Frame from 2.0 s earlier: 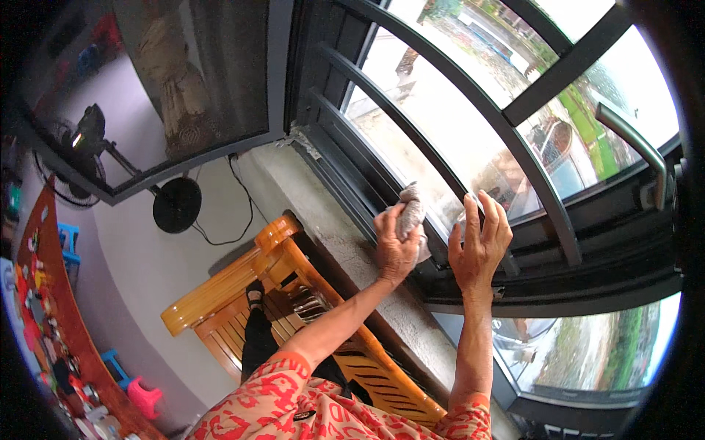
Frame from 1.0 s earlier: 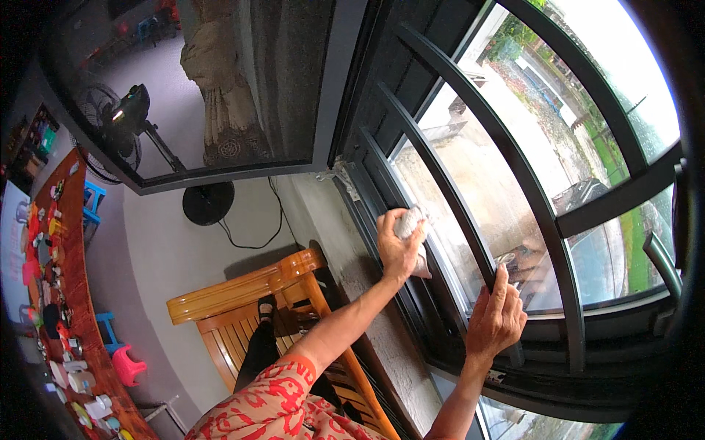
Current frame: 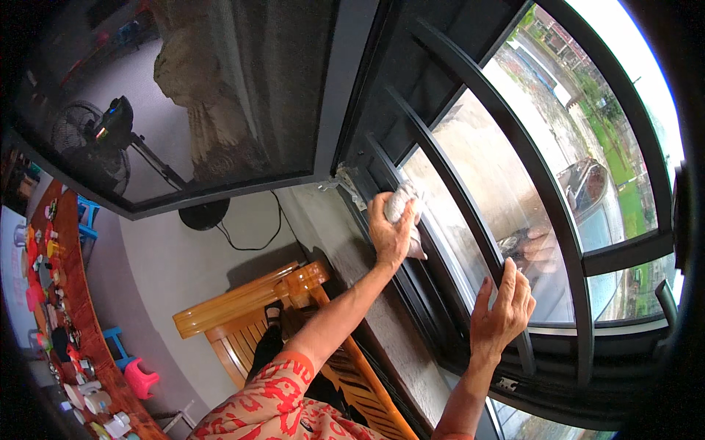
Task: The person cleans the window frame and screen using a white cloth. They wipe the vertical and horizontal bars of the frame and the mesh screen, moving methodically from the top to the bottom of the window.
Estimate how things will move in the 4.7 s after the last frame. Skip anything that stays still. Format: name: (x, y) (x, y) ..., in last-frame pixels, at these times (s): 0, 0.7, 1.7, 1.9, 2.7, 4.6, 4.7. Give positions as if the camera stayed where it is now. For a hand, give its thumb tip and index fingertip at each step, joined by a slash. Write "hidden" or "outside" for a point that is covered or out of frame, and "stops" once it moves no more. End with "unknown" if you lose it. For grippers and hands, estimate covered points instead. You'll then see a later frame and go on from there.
white cloth: (403, 205) (373, 154) (375, 158) (396, 199) (373, 179) (405, 236) (395, 229)
left hand: (412, 204)/(397, 200) (375, 152)/(362, 144) (378, 160)/(367, 148) (398, 201)/(395, 184) (380, 200)/(376, 174) (399, 249)/(399, 238) (393, 244)/(392, 231)
right hand: (490, 281)/(512, 259) (478, 255)/(501, 238) (476, 258)/(505, 239) stops

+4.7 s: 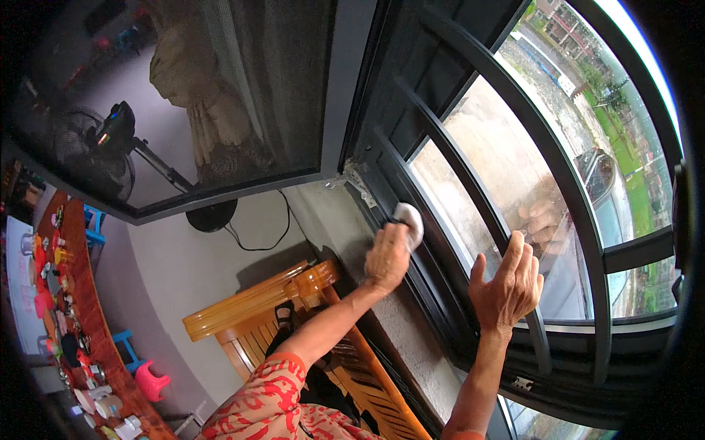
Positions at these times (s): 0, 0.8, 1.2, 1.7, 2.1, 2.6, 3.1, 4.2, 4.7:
white cloth: (407, 225) (363, 177) (363, 175) (358, 176) (358, 176) (359, 172) (358, 178) (377, 208) (315, 255)
left hand: (405, 241)/(403, 228) (363, 196)/(360, 174) (357, 189)/(357, 172) (357, 190)/(357, 168) (360, 189)/(356, 185) (359, 186)/(351, 169) (365, 188)/(352, 179) (305, 223)/(301, 215) (310, 255)/(339, 255)
right hand: (487, 258)/(518, 231) (487, 262)/(519, 234) (486, 260)/(518, 234) (486, 259)/(518, 235) (486, 263)/(518, 236) (485, 265)/(517, 234) (486, 261)/(520, 234) (378, 195)/(388, 176) (319, 265)/(321, 243)

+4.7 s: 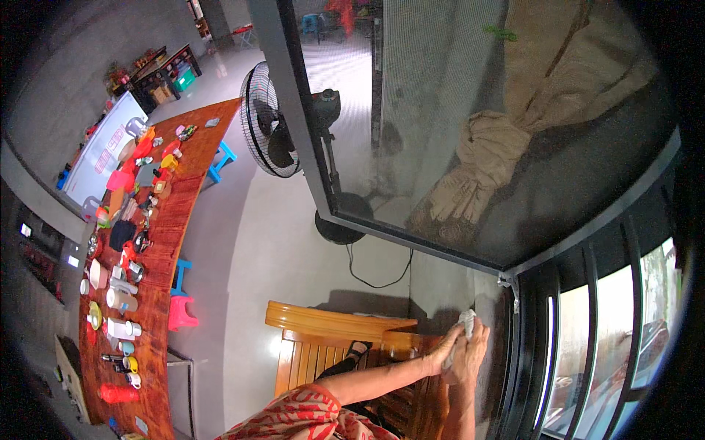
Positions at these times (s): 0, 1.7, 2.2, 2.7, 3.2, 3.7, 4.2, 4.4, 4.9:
white cloth: (465, 327) (395, 399) (404, 380) (406, 367) (444, 342) (525, 314) (518, 291) (518, 315) (522, 342)
left hand: (465, 326)/(473, 333) (408, 392)/(410, 391) (417, 371)/(420, 368) (414, 357)/(418, 352) (433, 314)/(459, 320) (413, 342)/(417, 344) (400, 348)/(401, 349) (402, 348)/(403, 348) (389, 348)/(389, 347)

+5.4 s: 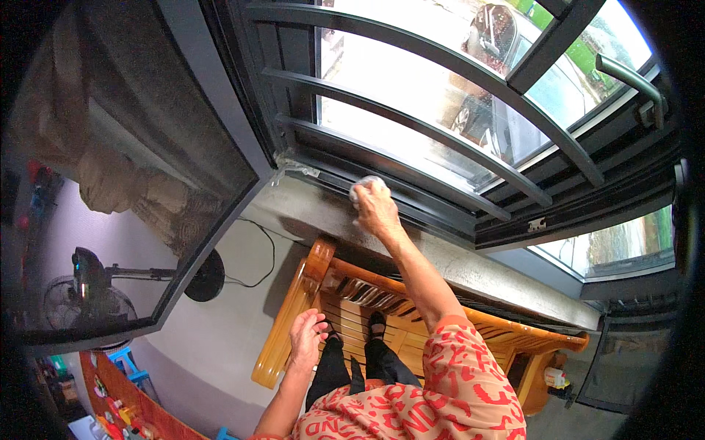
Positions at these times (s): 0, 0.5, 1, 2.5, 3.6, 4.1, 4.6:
white cloth: (366, 190) (421, 223) (451, 218) (346, 168) (484, 207) (526, 202) (514, 192)
left hand: (313, 316)/(314, 312) (336, 325)/(337, 321) (356, 327)/(356, 323) (295, 326)/(295, 323) (358, 319)/(357, 315) (388, 299)/(386, 293) (424, 301)/(424, 297)
right hand: (357, 222)/(359, 192) (421, 221)/(427, 205) (446, 228)/(453, 216) (345, 185)/(336, 167) (484, 214)/(492, 202) (521, 219)/(535, 200) (510, 207)/(528, 184)

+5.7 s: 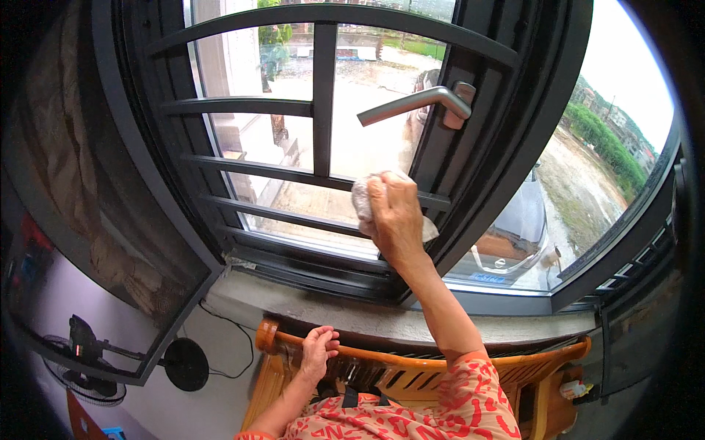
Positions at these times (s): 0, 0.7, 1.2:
white cloth: (372, 199) (371, 200) (403, 200)
left hand: (329, 331)/(330, 329) (321, 332)/(321, 329) (344, 332)/(344, 329)
right hand: (374, 208)/(375, 179) (373, 211)/(367, 179) (408, 209)/(406, 182)

